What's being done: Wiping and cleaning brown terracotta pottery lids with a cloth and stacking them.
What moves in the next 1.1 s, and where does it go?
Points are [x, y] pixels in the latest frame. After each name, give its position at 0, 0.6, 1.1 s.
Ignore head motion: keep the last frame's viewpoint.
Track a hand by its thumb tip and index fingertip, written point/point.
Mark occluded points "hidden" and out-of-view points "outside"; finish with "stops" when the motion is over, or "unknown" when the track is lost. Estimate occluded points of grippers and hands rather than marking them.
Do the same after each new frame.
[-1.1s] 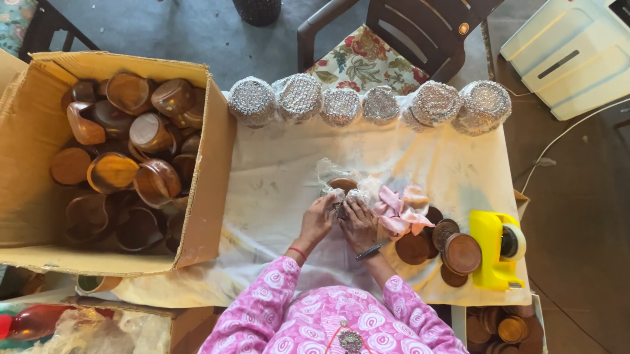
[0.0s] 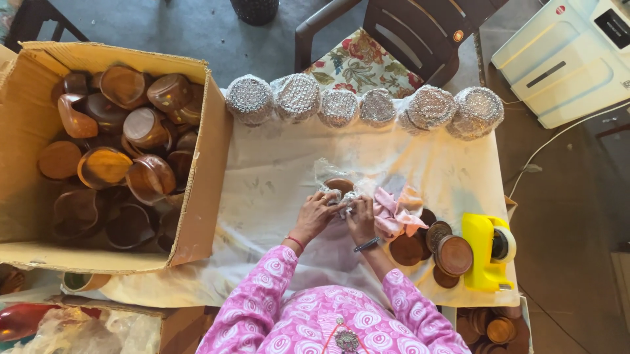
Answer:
right hand: [347, 211]/[351, 202] [351, 204]/[352, 198] [364, 200]/[368, 190]

